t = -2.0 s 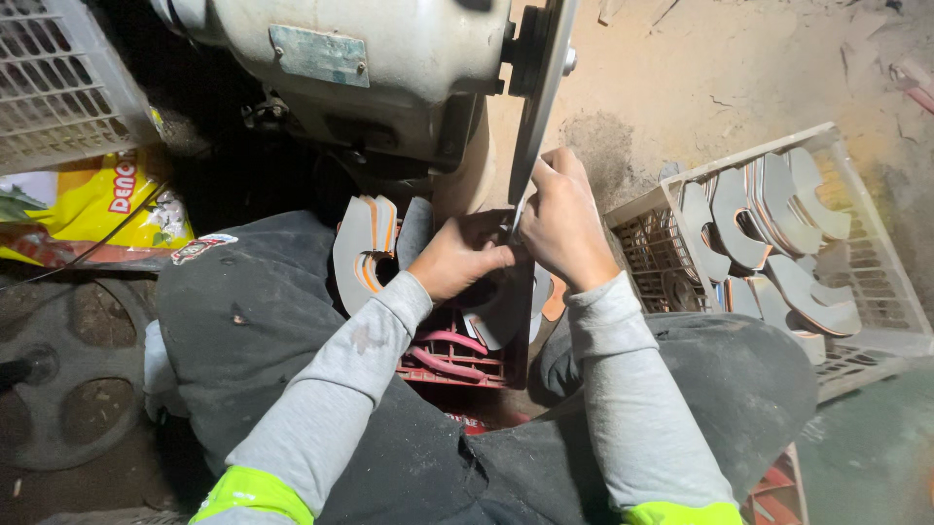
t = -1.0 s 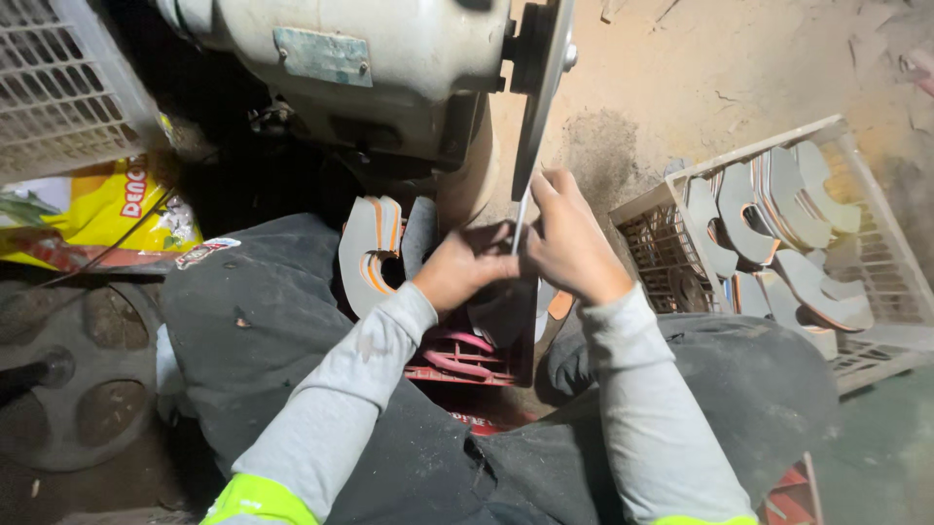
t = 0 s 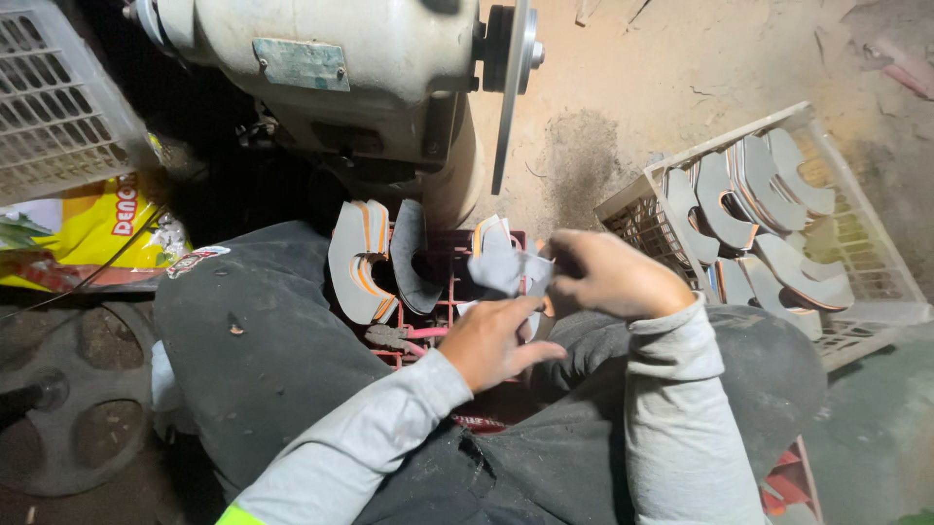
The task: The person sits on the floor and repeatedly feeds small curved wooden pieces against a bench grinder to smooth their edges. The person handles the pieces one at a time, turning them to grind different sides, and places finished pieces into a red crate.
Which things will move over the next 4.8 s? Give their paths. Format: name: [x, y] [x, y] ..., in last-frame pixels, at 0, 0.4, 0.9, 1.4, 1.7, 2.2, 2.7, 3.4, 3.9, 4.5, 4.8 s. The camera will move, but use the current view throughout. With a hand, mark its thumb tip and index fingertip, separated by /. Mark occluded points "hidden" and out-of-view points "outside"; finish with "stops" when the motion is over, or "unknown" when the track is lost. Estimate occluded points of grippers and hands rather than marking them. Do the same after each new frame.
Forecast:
whitish curved flat piece: [505, 268] [497, 219] [475, 165] [468, 218] [456, 196] [455, 231] [446, 213] [445, 220] [466, 249] [488, 177] [462, 176]
left hand: [555, 347]/[540, 301] [517, 298]/[497, 233] [509, 229]/[510, 207] [510, 290]/[498, 241] [506, 251]/[514, 236] [504, 291]/[488, 238] [504, 286]/[497, 240] [502, 286]/[499, 252] [482, 283]/[474, 243] [514, 256]/[505, 219] [502, 231]/[509, 215]
right hand: [550, 284]/[539, 251] [553, 200]/[542, 188] [534, 171]/[506, 141] [550, 219]/[522, 207] [525, 182]/[509, 170] [549, 212]/[522, 201] [531, 204]/[504, 190] [524, 209]/[507, 202] [536, 247]/[532, 236] [527, 199]/[514, 179] [524, 187]/[493, 150]

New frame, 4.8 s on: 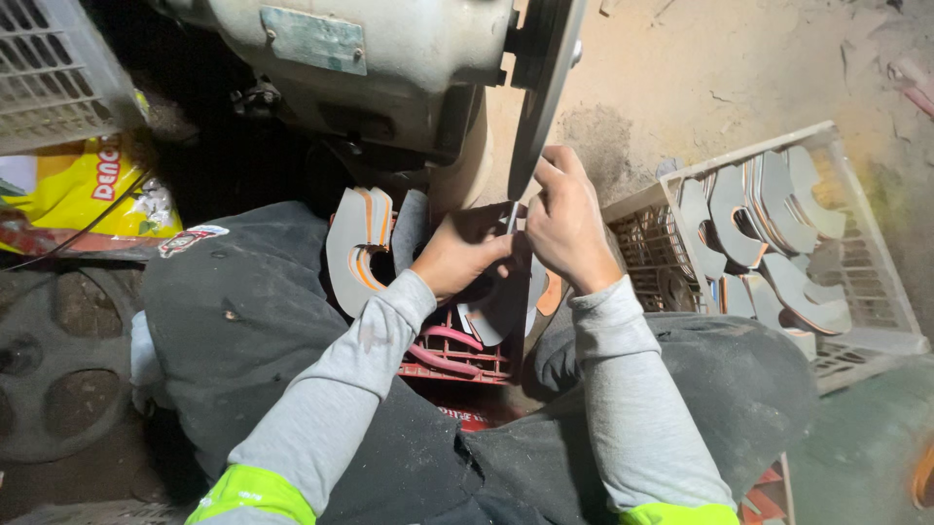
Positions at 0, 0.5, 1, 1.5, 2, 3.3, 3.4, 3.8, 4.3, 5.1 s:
whitish curved flat piece: [514, 217] [526, 256] [518, 218] [528, 266] [535, 250] [511, 296] [510, 319] stops
dark gray curved flat piece: [409, 232] [409, 232] [409, 232] [409, 232] [409, 232] [410, 231] [416, 230] [530, 286] [526, 206] [528, 231]
left hand: [518, 241]/[525, 222] [489, 305]/[486, 261] [516, 241]/[517, 230] [487, 319]/[488, 279] [502, 312]/[497, 262] [432, 297]/[439, 274] [449, 298]/[453, 273] [494, 312]/[487, 241] [520, 269]/[519, 249] [507, 295]/[503, 251]
right hand: [547, 198]/[518, 155] [563, 268]/[536, 247] [542, 190]/[521, 156] [551, 283]/[532, 258] [555, 242]/[543, 220] [513, 265]/[522, 244] [492, 282]/[504, 256] [561, 250]/[560, 252] [556, 198]/[543, 172] [562, 215]/[546, 199]

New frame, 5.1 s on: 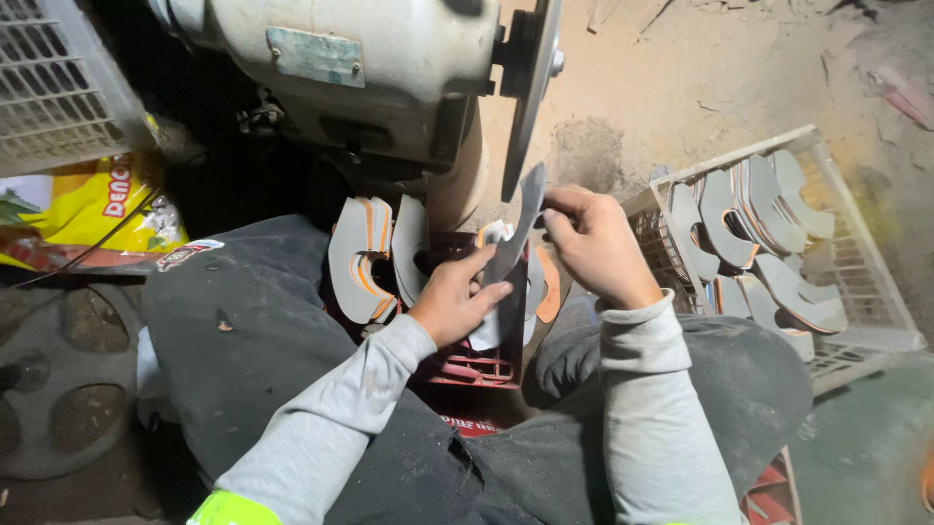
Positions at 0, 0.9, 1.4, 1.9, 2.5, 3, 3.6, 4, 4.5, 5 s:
dark gray curved flat piece: [521, 230] [528, 246] [511, 203] [528, 260] [512, 211] [524, 261] [519, 239] [509, 209] [502, 247] [505, 212]
left hand: [502, 293]/[498, 251] [500, 301]/[489, 253] [517, 223]/[518, 223] [498, 310]/[483, 261] [518, 226]/[518, 223] [539, 334]/[512, 314] [529, 308]/[511, 233] [529, 231]/[527, 205] [520, 317]/[499, 242] [525, 233]/[517, 230]
right hand: [551, 212]/[535, 198] [561, 226]/[537, 215] [542, 171]/[521, 140] [562, 263]/[539, 243] [536, 190]/[522, 136] [542, 300]/[531, 250] [557, 199]/[552, 190] [552, 172]/[524, 141] [561, 238]/[531, 226] [541, 164]/[521, 146]

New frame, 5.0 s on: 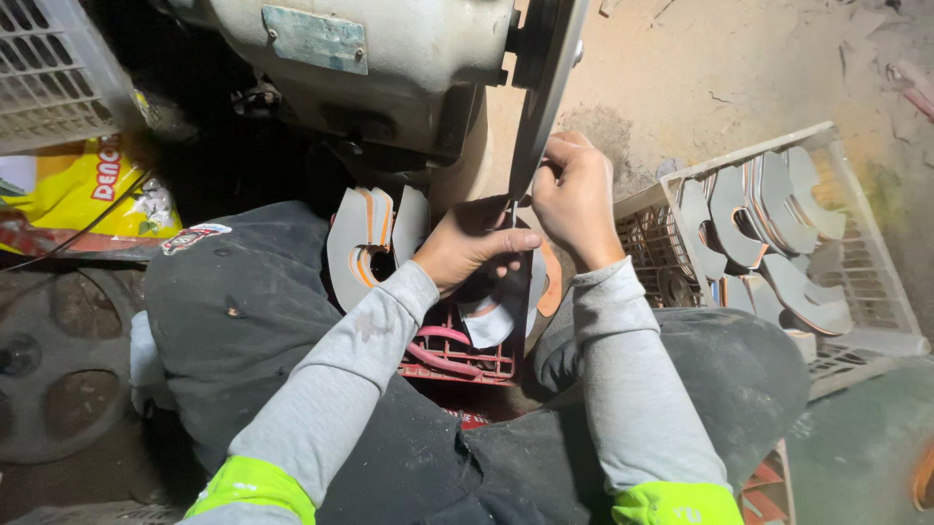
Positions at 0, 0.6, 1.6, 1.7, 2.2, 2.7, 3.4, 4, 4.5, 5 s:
dark gray curved flat piece: [514, 217] [514, 236] [519, 233] [514, 229] [503, 258] [521, 255] [536, 208] [529, 260] [517, 219] [532, 252]
left hand: [535, 242]/[525, 236] [537, 289]/[531, 241] [537, 307]/[526, 248] [534, 277]/[533, 231] [514, 333]/[482, 262] [542, 335]/[504, 262] [533, 280]/[528, 244] [513, 314]/[506, 267] [522, 247]/[526, 228] [496, 308]/[497, 264]
right hand: [554, 169]/[533, 148] [553, 198]/[536, 181] [562, 214]/[543, 203] [556, 196]/[538, 179] [551, 264]/[531, 261] [564, 245]/[546, 229] [563, 198]/[547, 187] [573, 253]/[539, 235] [551, 184]/[529, 154] [581, 255]/[550, 238]

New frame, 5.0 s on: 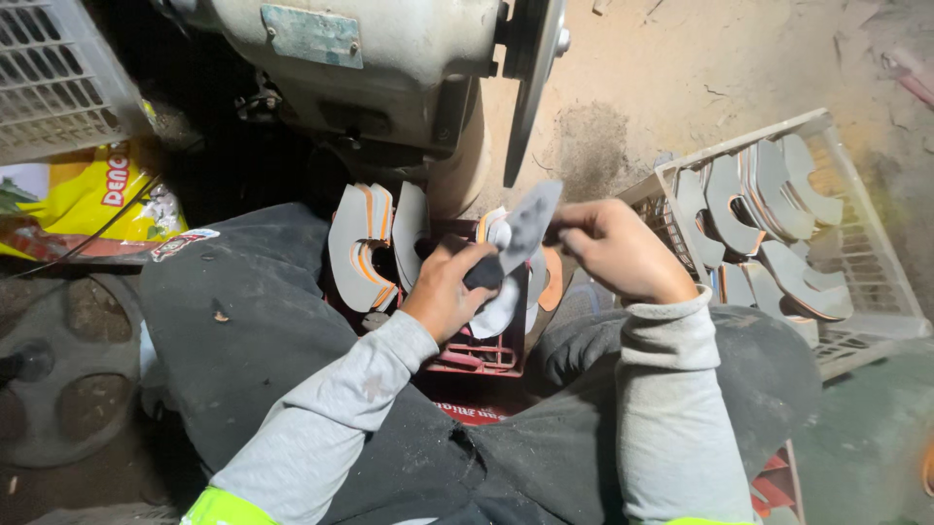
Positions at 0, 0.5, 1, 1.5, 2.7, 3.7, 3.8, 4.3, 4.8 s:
dark gray curved flat piece: [522, 238] [509, 204] [525, 254] [524, 242] [507, 211] [505, 213] [499, 226] [504, 215] [504, 242]
left hand: [490, 295]/[490, 251] [520, 228]/[523, 211] [550, 357]/[527, 312] [521, 292]/[510, 232] [520, 242]/[524, 235] [508, 245]/[514, 235] [508, 273]/[513, 250] [518, 246]/[519, 235] [480, 287]/[461, 255]
right hand: [569, 237]/[539, 222] [546, 163]/[524, 130] [538, 306]/[536, 234] [565, 200]/[551, 200] [543, 183]/[522, 166] [539, 185]/[512, 163] [539, 206]/[511, 190] [541, 184]/[522, 165] [577, 211]/[542, 199]

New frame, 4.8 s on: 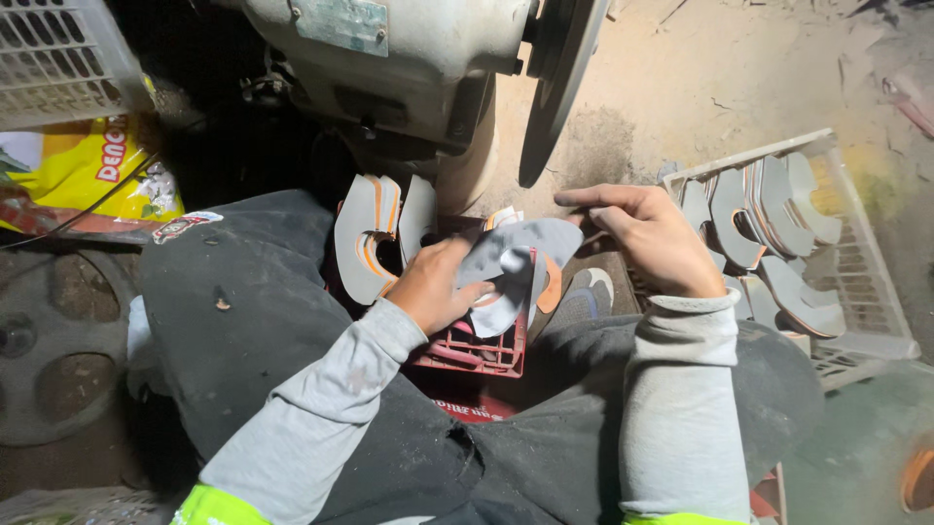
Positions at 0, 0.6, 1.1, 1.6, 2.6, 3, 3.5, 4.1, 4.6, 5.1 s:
dark gray curved flat piece: [517, 241] [568, 219] [534, 195] [519, 218] [525, 211] [529, 260] [513, 260] stops
gray curved flat piece: [413, 229] [413, 229] [413, 229] [413, 229] [413, 229] [413, 229] [420, 232] [415, 225] [490, 269] [557, 248]
left hand: [491, 285]/[473, 251] [521, 282]/[503, 218] [530, 247]/[530, 219] [514, 279]/[524, 256] [518, 261]/[519, 247] [490, 321]/[487, 281] [439, 242]/[425, 208] [409, 226]/[404, 203] [457, 237]/[445, 210] [531, 312]/[543, 285]
right hand: [597, 214]/[561, 199] [575, 231]/[586, 224] [561, 188]/[547, 159] [538, 217]/[522, 187] [542, 203]/[527, 162] [550, 249]/[538, 234] [553, 238]/[560, 228] [434, 274]/[425, 253] [546, 258]/[540, 251] [603, 209]/[597, 185]

